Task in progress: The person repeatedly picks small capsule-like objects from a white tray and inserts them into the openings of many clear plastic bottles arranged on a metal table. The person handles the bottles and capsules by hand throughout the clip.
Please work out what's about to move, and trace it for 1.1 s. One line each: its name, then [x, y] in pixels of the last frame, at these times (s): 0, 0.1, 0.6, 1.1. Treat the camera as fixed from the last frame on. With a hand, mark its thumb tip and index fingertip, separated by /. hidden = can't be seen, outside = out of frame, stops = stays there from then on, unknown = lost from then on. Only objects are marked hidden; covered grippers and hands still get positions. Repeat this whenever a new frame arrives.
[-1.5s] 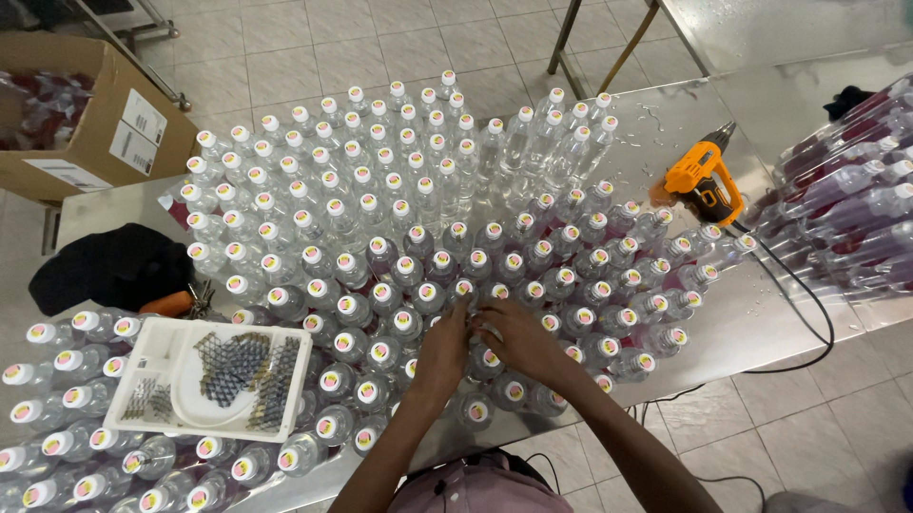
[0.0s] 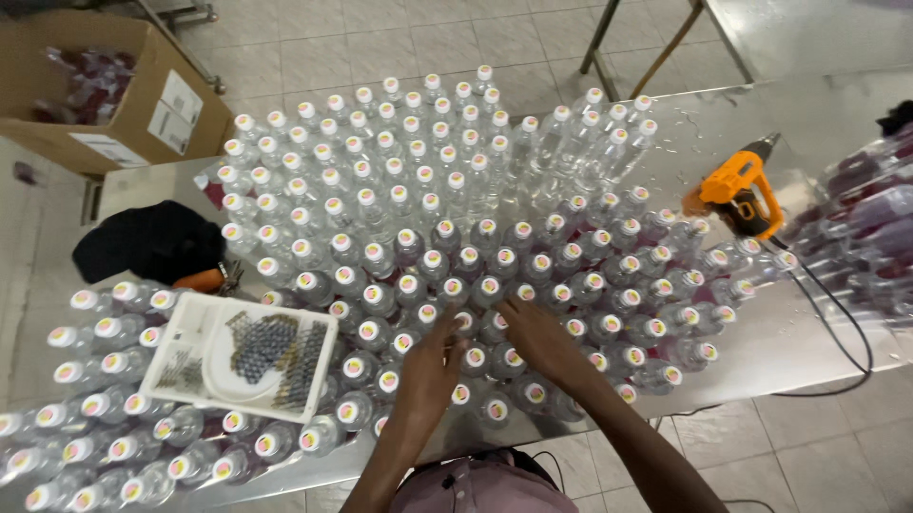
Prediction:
left hand: [459, 345]/[450, 307] [404, 348]/[391, 313] [230, 354]/[217, 320] [225, 350]/[215, 324]
right hand: [511, 332]/[495, 310] [509, 332]/[491, 309] [499, 335]/[492, 311] [470, 368]/[469, 349]

